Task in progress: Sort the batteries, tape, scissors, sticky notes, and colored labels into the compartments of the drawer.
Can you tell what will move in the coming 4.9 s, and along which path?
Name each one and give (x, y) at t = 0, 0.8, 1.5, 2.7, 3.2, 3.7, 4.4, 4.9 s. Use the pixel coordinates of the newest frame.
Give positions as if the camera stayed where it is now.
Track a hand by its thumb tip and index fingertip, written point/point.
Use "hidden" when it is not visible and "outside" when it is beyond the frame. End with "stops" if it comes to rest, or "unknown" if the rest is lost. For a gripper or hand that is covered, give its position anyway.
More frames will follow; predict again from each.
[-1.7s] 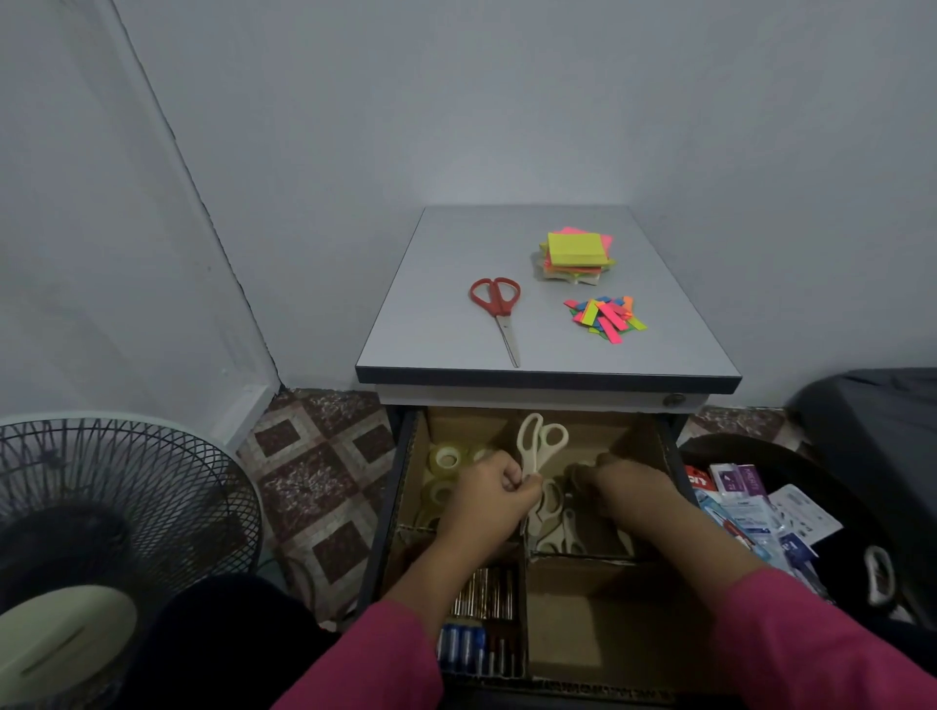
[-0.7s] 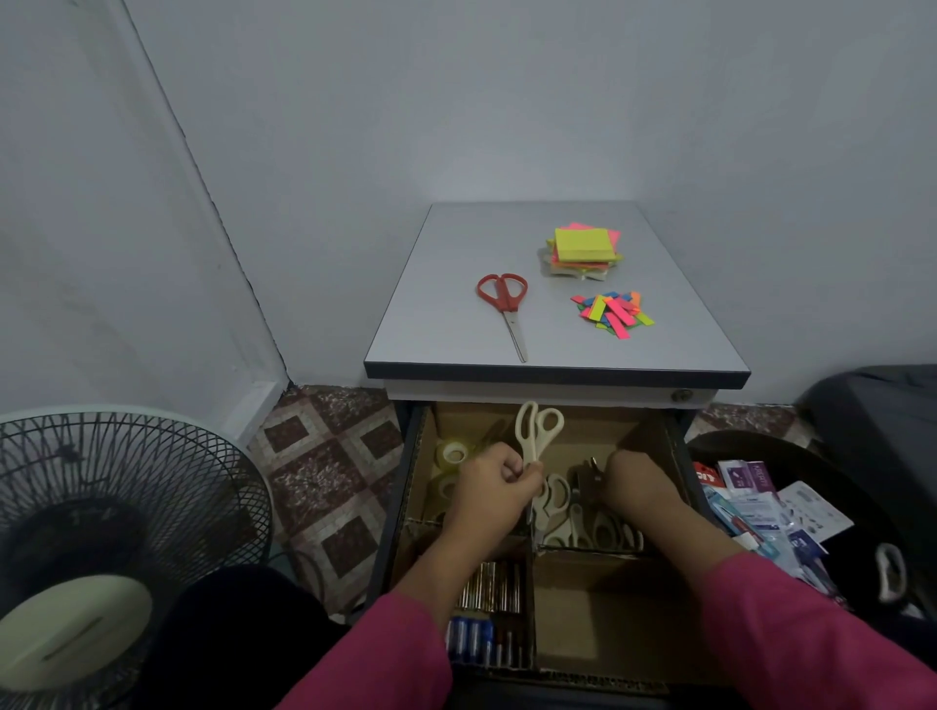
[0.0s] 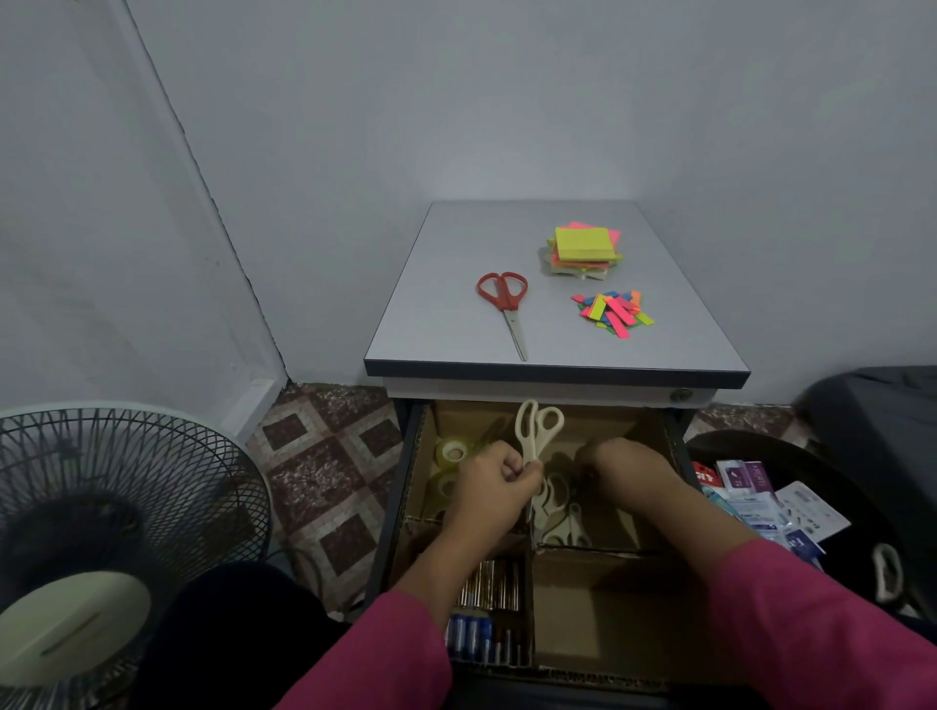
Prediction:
white-handled scissors: (536, 441) (536, 441) (538, 443) (540, 443) (540, 444) (593, 457) (630, 505) (624, 534)
white-handled scissors: (583, 476) (592, 485) (594, 496) (588, 472) (586, 469) (590, 465) (595, 460) (595, 460)
left hand: (539, 460)/(527, 475) (539, 462)/(528, 476) (540, 467)/(528, 481) (541, 468)/(530, 483) (542, 468)/(528, 484) (588, 472)/(575, 483) (599, 517)/(592, 510) (605, 534)/(600, 512)
right hand: (589, 472)/(577, 474) (607, 495)/(606, 490) (605, 515)/(609, 491) (592, 526)/(597, 469) (593, 506)/(589, 468) (640, 445)/(631, 441) stops

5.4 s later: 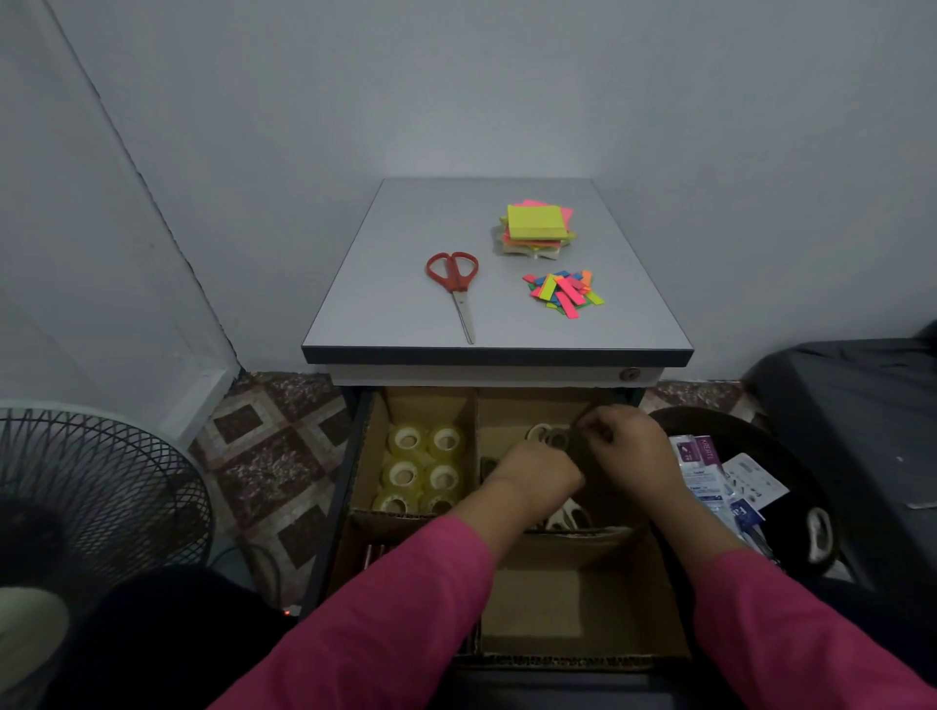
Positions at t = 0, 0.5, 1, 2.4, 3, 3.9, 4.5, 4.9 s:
white-handled scissors: (567, 515) (540, 513) (540, 513) hidden hidden hidden hidden hidden
white-handled scissors: (548, 438) (548, 438) (548, 438) (546, 453) (546, 465) (553, 475) stops
left hand: (551, 475)/(565, 480) (534, 450)/(552, 441) (488, 440)/(508, 426) (489, 438)/(506, 430) (489, 437)/(506, 431) (469, 362)/(471, 351) (452, 299)/(435, 283) (454, 335)/(444, 325)
right hand: (589, 428)/(582, 424) (583, 430)/(578, 428) (560, 496)/(579, 481) (566, 465)/(556, 446) (544, 473)/(567, 466) (543, 375)/(542, 371) (528, 321)/(521, 327) (529, 322)/(522, 328)

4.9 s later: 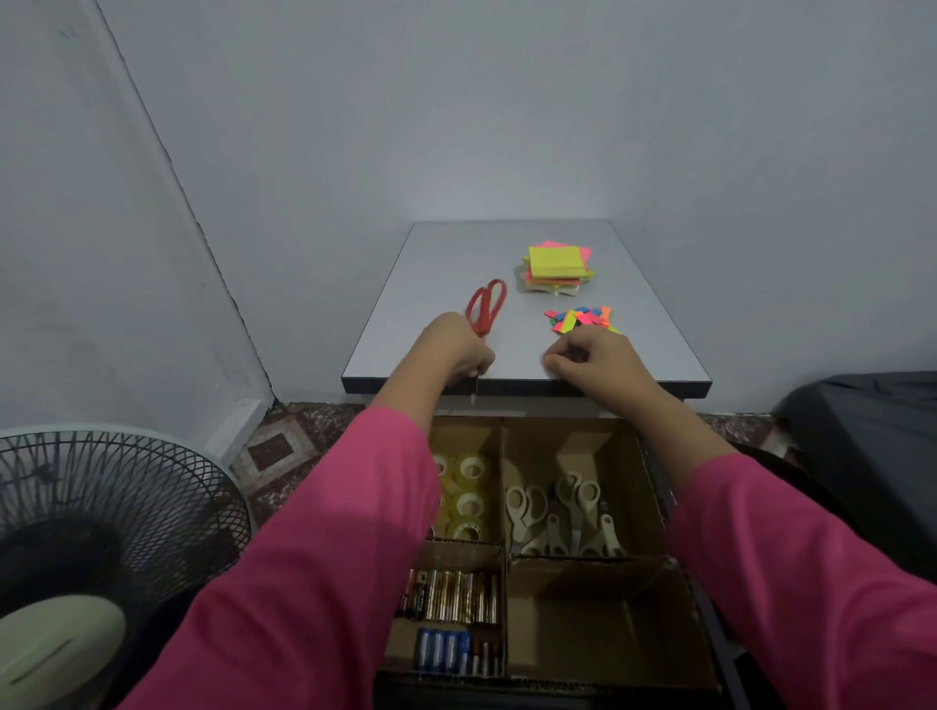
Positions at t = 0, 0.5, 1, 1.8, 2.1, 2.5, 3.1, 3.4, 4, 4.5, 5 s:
red-handled scissors: (483, 324) (520, 392) (563, 467) (584, 494) stops
yellow sticky note pad: (555, 261) (555, 261) (555, 261) (555, 261) (555, 261) (555, 261) (555, 261) (555, 264) (531, 278) (511, 319) (503, 309)
pink sticky note pad: (583, 253) (583, 253) (583, 253) (583, 253) (583, 253) (583, 253) (583, 253) (583, 253) (513, 259) (470, 303) (474, 302)
white sticky note pads: (553, 290) (553, 290) (553, 290) (553, 290) (553, 290) (553, 290) (553, 290) (553, 290) (530, 301) (498, 352) (499, 345)
left hand: (481, 367)/(471, 358) (503, 444)/(502, 448) (548, 499)/(552, 510) (563, 528)/(554, 524) (567, 530)/(555, 528) (557, 419)/(555, 432) (423, 322)/(427, 328) (421, 319)/(422, 329) (427, 306)/(432, 313) (435, 283)/(430, 309) (464, 284)/(464, 291)
right hand: (551, 355)/(544, 361) (588, 411)/(583, 413) (608, 447)/(606, 452) (605, 450)/(604, 454) (604, 451)/(605, 456) (601, 451)/(604, 457) (576, 263)/(567, 264) (556, 235)/(592, 234) (512, 260)/(536, 254) (478, 312)/(471, 279) (500, 312)/(534, 323)

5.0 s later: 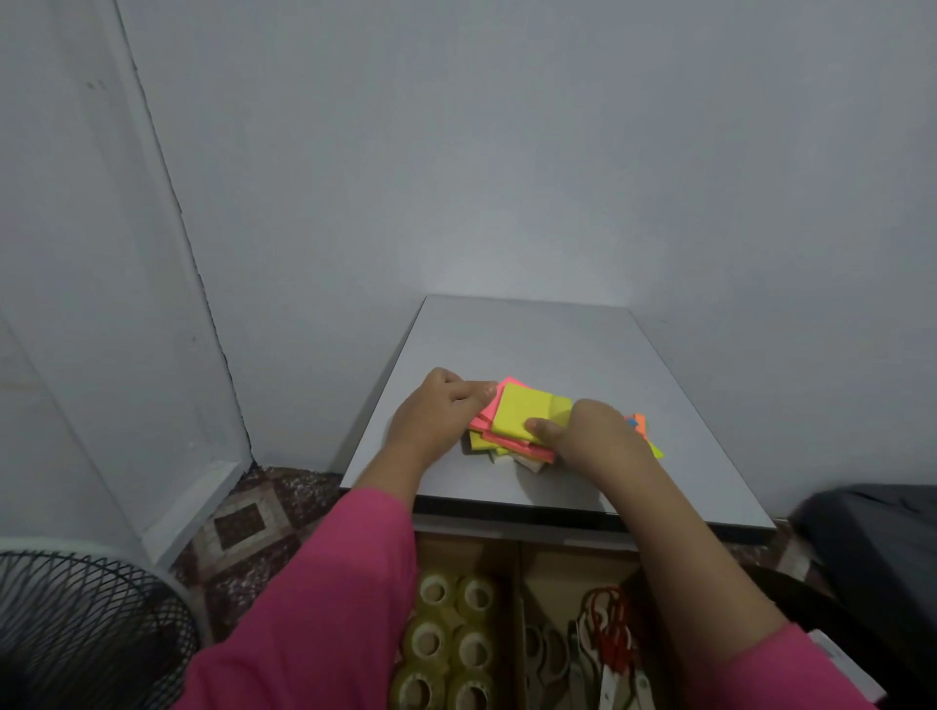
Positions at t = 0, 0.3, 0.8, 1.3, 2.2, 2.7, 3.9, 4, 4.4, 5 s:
yellow sticky note pad: (530, 413) (530, 407) (534, 393) (584, 415) outside outside outside outside outside outside
pink sticky note pad: (496, 401) (492, 393) (492, 386) (499, 414) outside outside outside outside outside outside
left hand: (488, 381)/(485, 385) (489, 384)/(491, 373) (484, 382)/(483, 362) (476, 426)/(463, 394) outside outside outside outside outside (553, 577)/(568, 563)
right hand: (529, 419)/(566, 434) (527, 415)/(562, 422) (549, 398)/(564, 385) (606, 418)/(604, 401) outside outside outside outside outside (581, 614)/(592, 628)

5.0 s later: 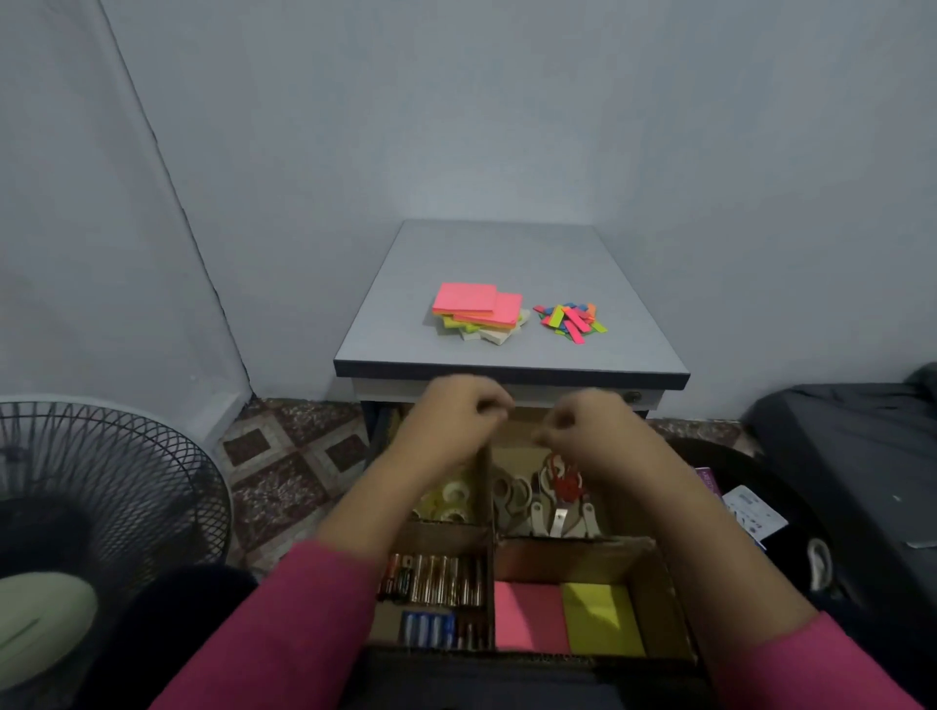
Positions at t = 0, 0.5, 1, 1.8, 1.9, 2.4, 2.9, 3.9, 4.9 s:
pink sticky note pad: (464, 297) (468, 294) (471, 282) (529, 535) (529, 551) (544, 611) (547, 622) (552, 617) (553, 616)
pink sticky note pad: (502, 309) (504, 308) (513, 287) (602, 545) (608, 560) (612, 604) (605, 611) (580, 618) (581, 617)
left hand: (506, 405)/(519, 397) (442, 292)/(426, 314) (440, 294)/(445, 299) (498, 517)/(505, 490) (498, 527)/(504, 506) (518, 557)/(535, 553) (516, 570)/(524, 572) (516, 605)/(522, 607) (536, 620)/(545, 601)
right hand: (528, 431)/(537, 441) (514, 306)/(518, 324) (521, 298)/(516, 305) (614, 531)/(589, 500) (622, 545)/(610, 516) (641, 577)/(625, 573) (642, 571)/(636, 568) (601, 615)/(598, 606) (598, 624)/(598, 609)

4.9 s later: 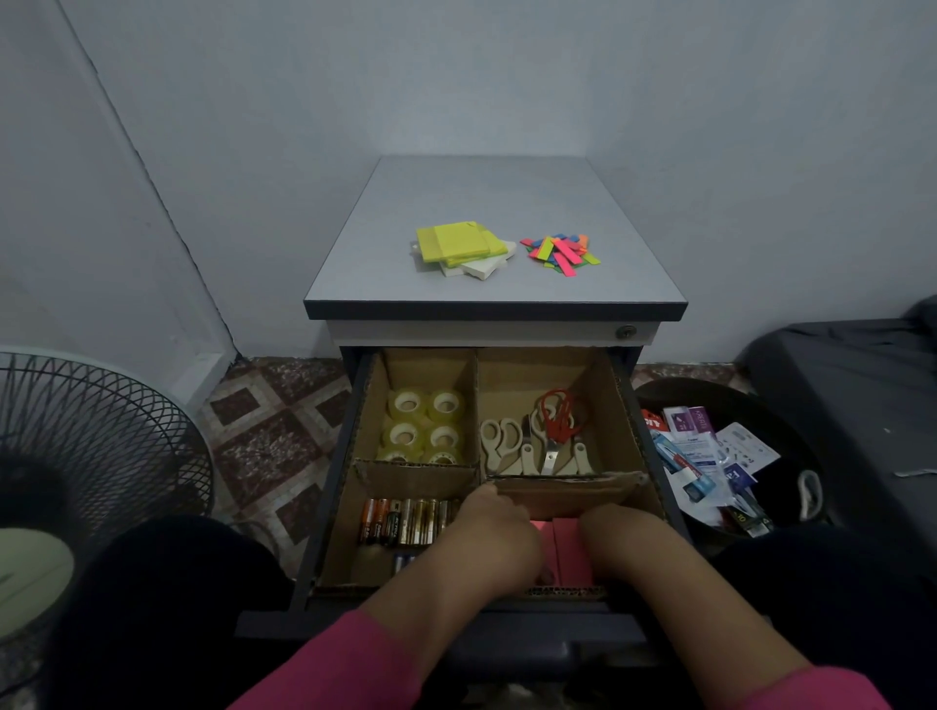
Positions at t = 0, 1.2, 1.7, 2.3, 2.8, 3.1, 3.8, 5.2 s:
pink sticky note pad: (545, 552) (544, 551) (545, 550) (523, 557) (523, 557) (523, 557) (523, 557) hidden
yellow sticky note pad: (452, 242) (452, 242) (452, 242) (452, 242) (452, 242) (450, 238) (402, 230) (528, 546)
yellow sticky note pad: (492, 247) (492, 247) (492, 247) (492, 247) (492, 247) (487, 245) (462, 235) (616, 547)
left hand: (527, 556)/(536, 539) (518, 543)/(529, 538) (515, 545)/(527, 541) (534, 516)/(563, 521) (425, 267)/(435, 255) (415, 238)/(415, 267) (372, 246)/(372, 238) (502, 504)/(505, 508)
right hand: (590, 557)/(590, 544) (573, 561)/(572, 551) (576, 553)/(568, 534) (574, 542)/(572, 536) (512, 272)/(508, 272) (511, 238)/(508, 227) (469, 243)/(488, 232) (630, 507)/(625, 506)

